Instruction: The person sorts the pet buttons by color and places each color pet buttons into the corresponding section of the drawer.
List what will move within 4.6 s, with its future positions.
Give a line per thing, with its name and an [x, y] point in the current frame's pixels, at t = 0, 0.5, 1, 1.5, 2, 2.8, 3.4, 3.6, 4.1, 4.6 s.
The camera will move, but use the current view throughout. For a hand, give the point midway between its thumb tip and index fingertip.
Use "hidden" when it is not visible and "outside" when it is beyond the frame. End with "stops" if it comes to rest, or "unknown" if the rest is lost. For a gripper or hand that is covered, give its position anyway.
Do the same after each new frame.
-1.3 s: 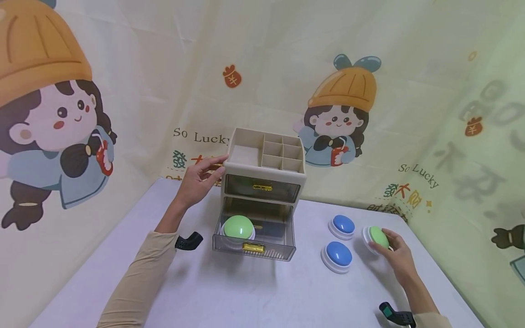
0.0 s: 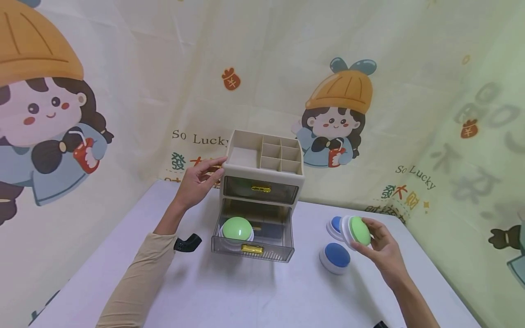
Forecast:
green pet button: [356, 231] [350, 230] [339, 226] [328, 224] [315, 224] [297, 225] [285, 222] [280, 222] [274, 223] [273, 224]
right hand: [359, 235] [353, 232] [342, 228] [330, 225] [317, 225] [297, 226] [285, 224] [281, 224] [273, 224] [270, 227]

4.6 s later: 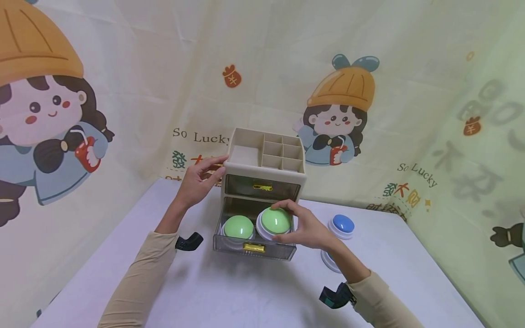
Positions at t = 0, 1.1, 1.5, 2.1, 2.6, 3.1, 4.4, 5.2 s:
right hand: [272, 226] [267, 228] [271, 219] [269, 227] [262, 245] [251, 269] [251, 257] [254, 247]

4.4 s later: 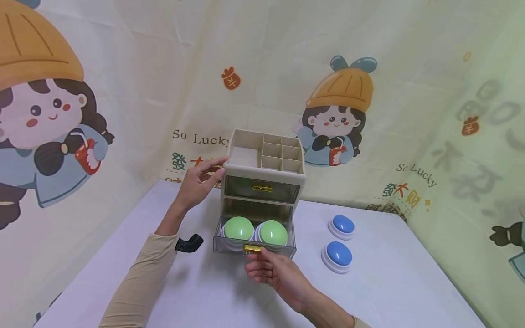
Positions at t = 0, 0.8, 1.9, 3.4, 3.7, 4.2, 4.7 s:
translucent drawer with yellow handle: [255, 239] [256, 232] [257, 214] [258, 210] stops
right hand: [251, 257] [254, 248] [255, 224] [244, 238] [245, 246] [249, 243] [254, 233]

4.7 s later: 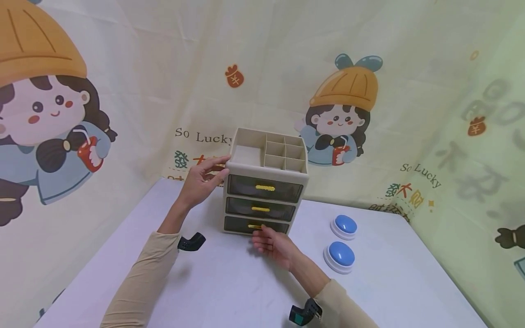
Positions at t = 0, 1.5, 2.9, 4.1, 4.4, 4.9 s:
translucent drawer with yellow handle: [257, 227] [255, 247] [254, 252] stops
right hand: [256, 233] [254, 257] [260, 279] [302, 264] [311, 261] [321, 257]

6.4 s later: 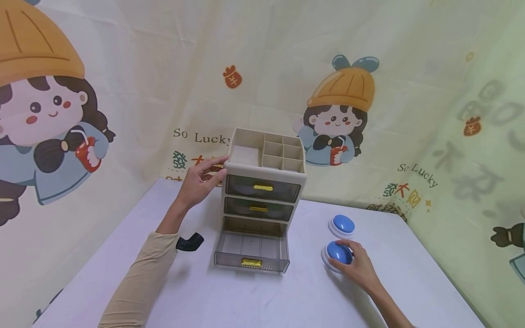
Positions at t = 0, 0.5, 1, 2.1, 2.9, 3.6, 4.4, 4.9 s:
blue pet button: [338, 255] [337, 255] [336, 251] [324, 247] [307, 246] [289, 240] [267, 237] [256, 233]
right hand: [335, 255] [334, 255] [334, 249] [323, 246] [303, 247] [283, 243] [261, 237] [250, 233]

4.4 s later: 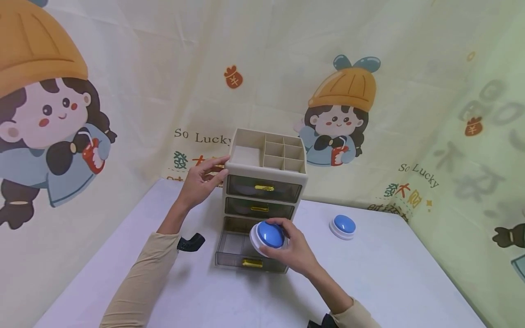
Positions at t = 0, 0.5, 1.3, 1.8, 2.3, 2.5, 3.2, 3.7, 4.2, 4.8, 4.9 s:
blue pet button: [268, 237] [257, 233] [246, 239] [238, 239] [237, 243] stops
right hand: [262, 237] [251, 233] [238, 238] [232, 239] [237, 234] [242, 233] [267, 231] [287, 228] [307, 223] [328, 221] [331, 221]

